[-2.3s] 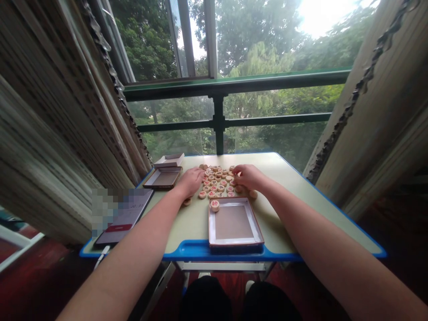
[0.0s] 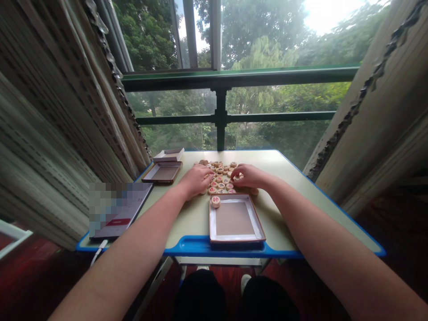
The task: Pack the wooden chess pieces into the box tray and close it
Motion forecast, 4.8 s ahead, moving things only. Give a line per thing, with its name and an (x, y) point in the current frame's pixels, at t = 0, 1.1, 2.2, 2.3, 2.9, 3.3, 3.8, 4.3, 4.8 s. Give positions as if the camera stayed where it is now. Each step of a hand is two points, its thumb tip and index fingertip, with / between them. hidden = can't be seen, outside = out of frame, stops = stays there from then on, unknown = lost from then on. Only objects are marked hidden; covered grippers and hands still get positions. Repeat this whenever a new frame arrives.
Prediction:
right hand: (233, 182)/(231, 179) (245, 182)/(245, 187) (238, 185)/(234, 182) (240, 180)/(236, 177) (241, 180)/(243, 184) (243, 176)/(243, 179) (238, 175)/(240, 174) (236, 175)/(236, 173) (239, 173)/(238, 177)

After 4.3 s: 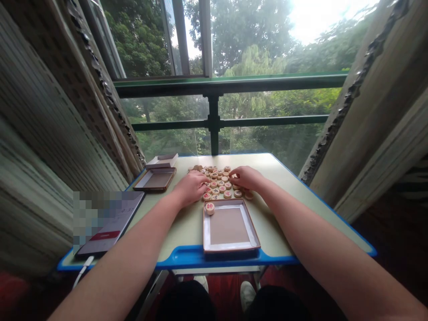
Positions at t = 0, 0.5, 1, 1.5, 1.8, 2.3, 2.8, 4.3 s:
right hand: (231, 179)/(230, 176) (234, 177)/(232, 180) (225, 176)/(227, 176) (224, 179)/(229, 181) (228, 178)/(225, 178) (237, 182)/(237, 183) (232, 181)/(235, 181) (237, 176)/(240, 181)

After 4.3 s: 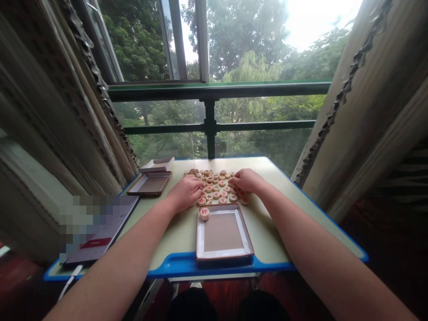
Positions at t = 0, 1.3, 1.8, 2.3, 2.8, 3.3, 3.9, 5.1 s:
round wooden chess piece with red character: hidden hidden hidden (236, 184) (214, 229) (211, 231) (207, 228) (204, 224)
right hand: (232, 181)/(235, 186) (251, 187)/(247, 183) (240, 181)/(240, 178) (233, 180)/(236, 179) (212, 239)/(220, 224) (212, 234)/(217, 226) (207, 230)/(218, 226) (207, 225)/(216, 224)

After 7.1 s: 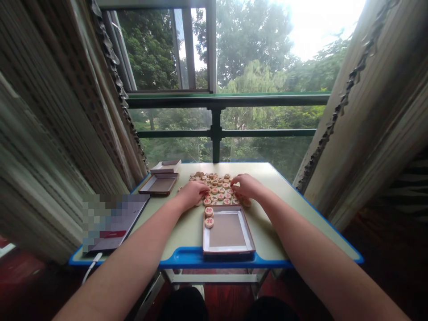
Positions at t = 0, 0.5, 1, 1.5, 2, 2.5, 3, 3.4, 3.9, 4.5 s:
left hand: (206, 191)/(212, 191) (195, 188)/(206, 186) (205, 190)/(209, 189) (206, 190)/(210, 189) (206, 190)/(209, 190) (207, 192)/(212, 194) (203, 190)/(209, 189) (194, 184)/(203, 184) (207, 194)/(208, 192) (208, 197)/(207, 190)
right hand: (233, 187)/(231, 187) (228, 183)/(229, 182) (217, 192)/(215, 191) (223, 191)/(219, 188) (222, 191)/(222, 191) (220, 191)/(220, 191) (228, 188)/(223, 188) (222, 195)/(220, 196) (224, 191)/(223, 192) (222, 192)/(222, 194)

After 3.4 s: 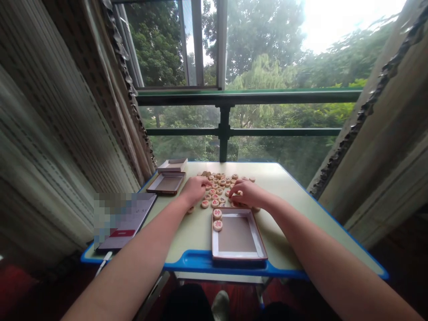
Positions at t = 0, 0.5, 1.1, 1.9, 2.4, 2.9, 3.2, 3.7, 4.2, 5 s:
round wooden chess piece with red character: hidden hidden hidden (212, 191) (213, 193) (217, 190) (219, 208) (217, 227) stops
left hand: (202, 184)/(212, 184) (216, 195)/(217, 193) (217, 198)/(216, 191) (210, 190)/(212, 188) (215, 194)/(214, 192) (219, 191)/(219, 186) (215, 183)/(216, 181) (218, 188)/(219, 186) (217, 190)/(218, 187) (212, 205)/(216, 200)
right hand: (232, 197)/(229, 198) (233, 193)/(232, 194) (231, 194)/(231, 195) (229, 209)/(227, 211) (226, 206)/(226, 206) (220, 194)/(218, 189) (222, 211)/(224, 205) (223, 227)/(224, 221) (223, 213)/(218, 212) (230, 199)/(225, 200)

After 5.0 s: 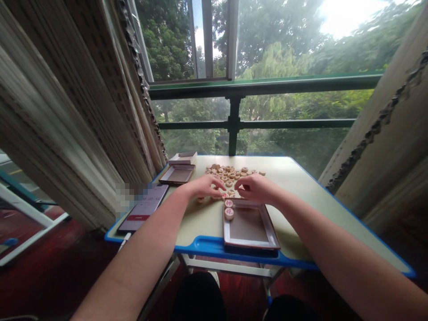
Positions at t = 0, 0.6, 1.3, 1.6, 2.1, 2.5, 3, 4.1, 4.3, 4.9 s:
shallow box tray with white inner border: (249, 225) (250, 229) (244, 215) stops
round wooden chess piece with red character: (225, 195) (223, 191) (224, 181) (228, 184) (240, 193) (240, 213) (226, 217) stops
left hand: (222, 196)/(226, 191) (224, 197)/(227, 193) (228, 186)/(227, 179) (230, 188)/(230, 181) (225, 187)/(229, 178) (223, 199)/(228, 189) (220, 201)/(228, 187) (213, 186)/(219, 182) (218, 185)/(222, 183) (219, 185)/(224, 185)
right hand: (240, 190)/(235, 192) (247, 201)/(244, 201) (238, 191)/(237, 193) (234, 186)/(230, 180) (241, 198)/(240, 199) (242, 215)/(245, 207) (230, 218)/(231, 214) (245, 177)/(244, 180) (247, 184)/(242, 185) (251, 186)/(244, 185)

